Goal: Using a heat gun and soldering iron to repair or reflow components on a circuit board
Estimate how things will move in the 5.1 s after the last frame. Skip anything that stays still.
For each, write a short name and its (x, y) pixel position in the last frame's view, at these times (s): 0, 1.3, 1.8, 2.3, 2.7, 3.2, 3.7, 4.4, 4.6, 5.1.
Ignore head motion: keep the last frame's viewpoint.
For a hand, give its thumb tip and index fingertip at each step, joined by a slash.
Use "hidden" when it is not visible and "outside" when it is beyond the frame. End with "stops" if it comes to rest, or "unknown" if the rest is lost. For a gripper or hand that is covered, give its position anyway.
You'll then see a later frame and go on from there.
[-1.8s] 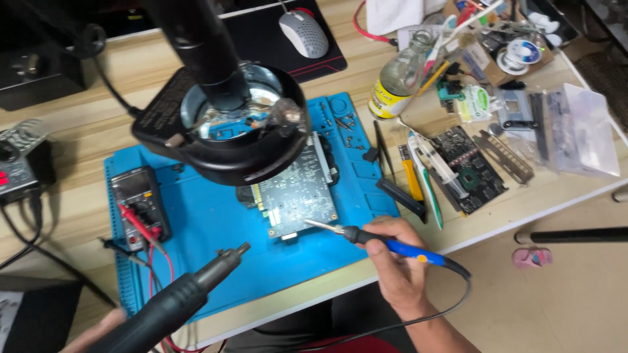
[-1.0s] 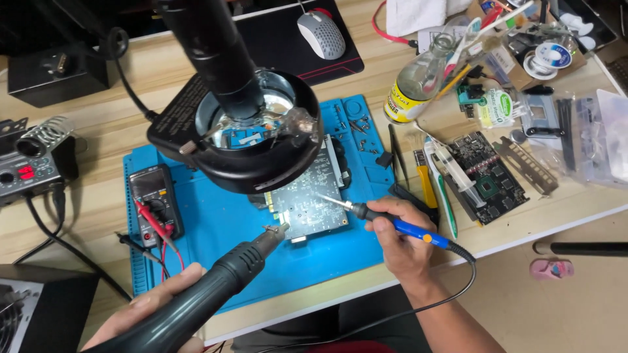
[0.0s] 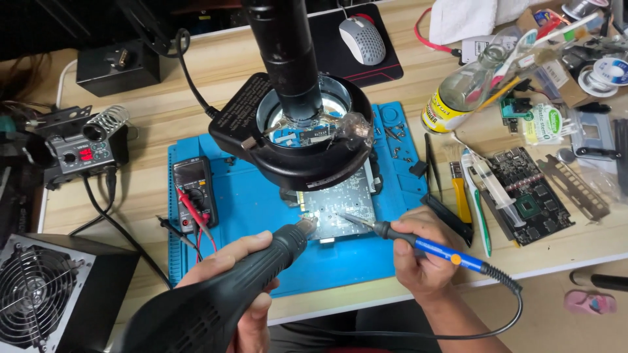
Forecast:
black hot air gun: (228, 292) (255, 268) (256, 270) (262, 255) (262, 253) (263, 253) (265, 251) (263, 252) (268, 253) (263, 248)
blue soldering iron: (420, 243) (407, 262) (420, 257) (424, 254) (423, 253) (419, 253) (421, 254) (417, 254) stops
left hand: (260, 287)/(247, 251) (294, 264)/(275, 227) (300, 270)/(265, 229) (308, 260)/(274, 222) (308, 259)/(274, 221) (307, 258)/(269, 218) (304, 257)/(272, 219) stops
right hand: (399, 244)/(396, 226) (385, 257)/(385, 237) (402, 255)/(401, 236) (403, 249)/(401, 230) (402, 250)/(400, 230) (403, 248)/(400, 231) (403, 250)/(400, 232) (398, 252)/(395, 234) stops

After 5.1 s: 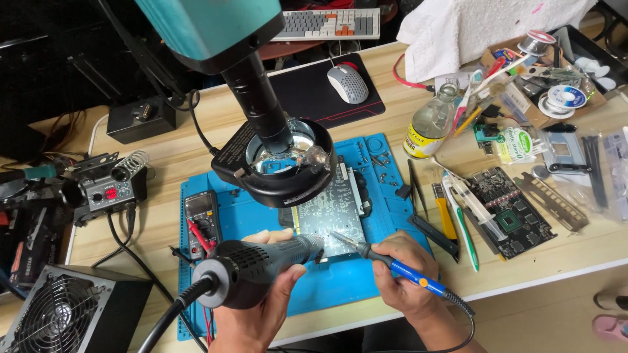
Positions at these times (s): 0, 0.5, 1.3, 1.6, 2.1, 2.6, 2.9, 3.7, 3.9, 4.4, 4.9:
black hot air gun: (258, 265) (257, 264) (259, 268) (267, 270) (269, 268) (264, 263) (259, 265) (218, 270) (201, 268) (187, 267) (190, 270)
blue soldering iron: (394, 266) (395, 266) (396, 265) (395, 265) (398, 266) (398, 265) (397, 265) (402, 278) (410, 297) (396, 328) (399, 326)
left hand: (299, 274)/(268, 239) (297, 271)/(268, 238) (301, 273)/(271, 240) (308, 271)/(279, 240) (311, 268)/(291, 237) (307, 267)/(278, 234) (302, 270)/(271, 236) (279, 262)/(257, 243) (262, 265)/(242, 250) (225, 261)/(193, 256) (221, 263)/(194, 253)
right hand: (377, 264)/(376, 250) (377, 264)/(376, 250) (377, 264)/(376, 249) (377, 263)/(376, 248) (379, 263)/(377, 249) (378, 264)/(378, 248) (377, 263)/(377, 249) (383, 275)/(381, 258) (388, 291)/(387, 271) (375, 317)/(377, 296) (379, 319)/(379, 296)

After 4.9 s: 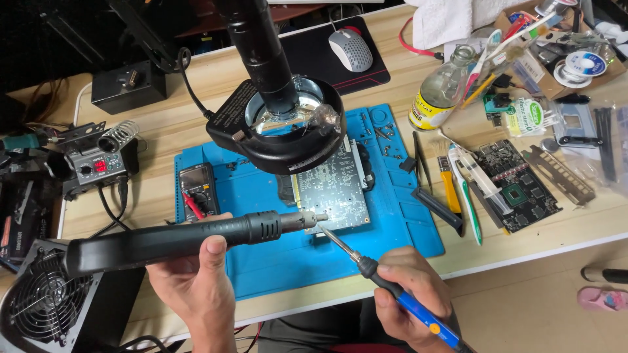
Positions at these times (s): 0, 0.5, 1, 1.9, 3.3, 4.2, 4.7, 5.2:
black hot air gun: (185, 242) (187, 253) (224, 263) (234, 253) (240, 250) (236, 253) (228, 257) (236, 256)
blue soldering iron: (403, 298) (411, 277) (398, 250) (383, 251) (382, 252) (391, 258) (397, 257) (389, 256)
left hand: (217, 236)/(189, 225) (238, 243)/(214, 227) (280, 255)/(251, 222) (284, 246)/(259, 212) (288, 243)/(267, 215) stops
right hand: (382, 291)/(382, 269) (390, 272)/(390, 251) (378, 242)/(380, 228) (361, 243)/(369, 229) (361, 243)/(367, 230) (371, 248)/(374, 235) (377, 247)/(380, 234) (367, 247)/(370, 234)

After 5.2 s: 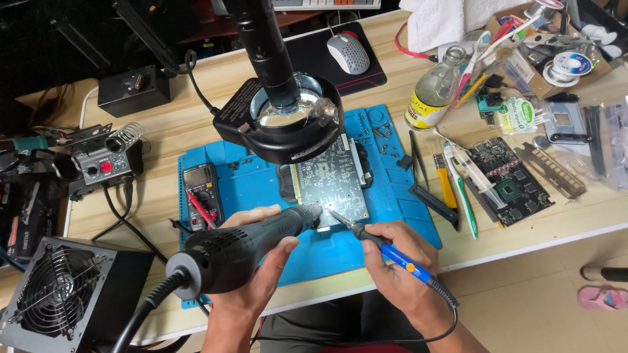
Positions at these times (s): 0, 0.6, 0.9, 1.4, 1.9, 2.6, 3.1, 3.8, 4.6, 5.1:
black hot air gun: (240, 249) (243, 245) (203, 277) (59, 268) outside (132, 267) (168, 255) (226, 254) (245, 248) (249, 241)
blue soldering iron: (387, 250) (383, 247) (412, 247) (420, 247) (426, 238) (417, 243) (407, 245) (385, 238) (383, 244) (377, 252)
left hand: (291, 240)/(272, 213) (293, 239)/(274, 211) (258, 255)/(226, 229) (41, 287)/(48, 248) outside (42, 335)/(119, 260) (183, 263)/(160, 237) (269, 254)/(247, 228) (288, 249)/(267, 223) (290, 242)/(270, 217)
right hand: (365, 242)/(368, 230) (363, 239)/(366, 228) (393, 242)/(398, 222) (403, 241)/(411, 221) (425, 245)/(425, 212) (404, 244)/(408, 215) (391, 243)/(394, 221) (370, 236)/(366, 222) (365, 242)/(363, 227) (359, 248)/(363, 232)

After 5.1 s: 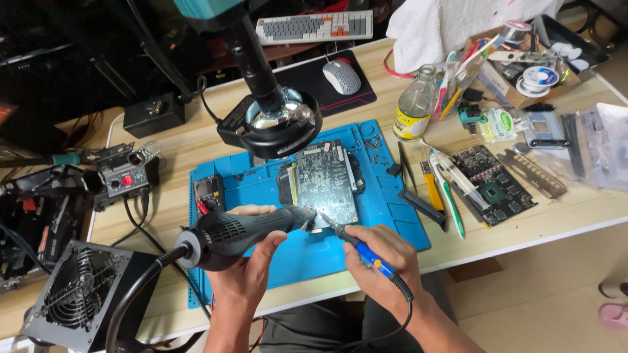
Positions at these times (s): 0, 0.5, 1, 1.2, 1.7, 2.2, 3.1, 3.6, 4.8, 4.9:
blue soldering iron: (361, 248) (359, 249) (360, 255) (378, 249) (371, 222) (382, 216) (380, 217) (371, 219) (388, 229) (386, 227)
left hand: (278, 233)/(262, 213) (282, 230)/(267, 211) (277, 228)/(263, 211) (273, 232)/(261, 215) (270, 233)/(256, 215) (277, 231)/(265, 211) (282, 230)/(267, 210) (281, 230)/(266, 210) (284, 222)/(269, 204) (284, 221)/(268, 204)
right hand: (345, 245)/(348, 230) (344, 245)/(347, 229) (343, 251)/(348, 234) (358, 243)/(360, 221) (352, 222)/(357, 197) (363, 212)/(366, 193) (359, 215)/(363, 195) (350, 224)/(357, 195) (375, 228)/(376, 208) (373, 228)/(372, 208)

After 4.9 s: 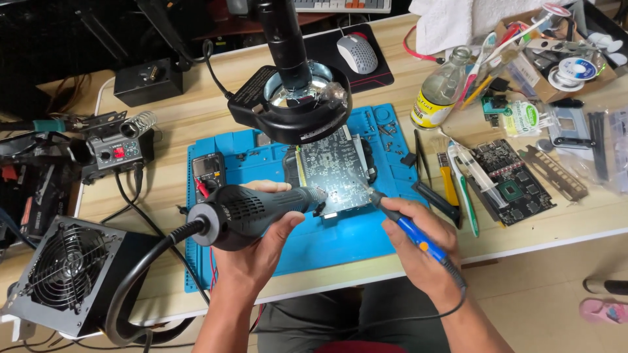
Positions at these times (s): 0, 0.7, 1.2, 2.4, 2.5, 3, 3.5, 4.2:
blue soldering iron: (403, 223) (388, 226) (388, 224) (390, 224) (390, 224) (390, 228) (387, 231) (387, 233)
right hand: (389, 223)/(388, 201) (373, 221)/(369, 209) (373, 220)/(369, 208) (374, 220)/(371, 207) (374, 221)/(372, 209) (372, 225)/(372, 211) stops

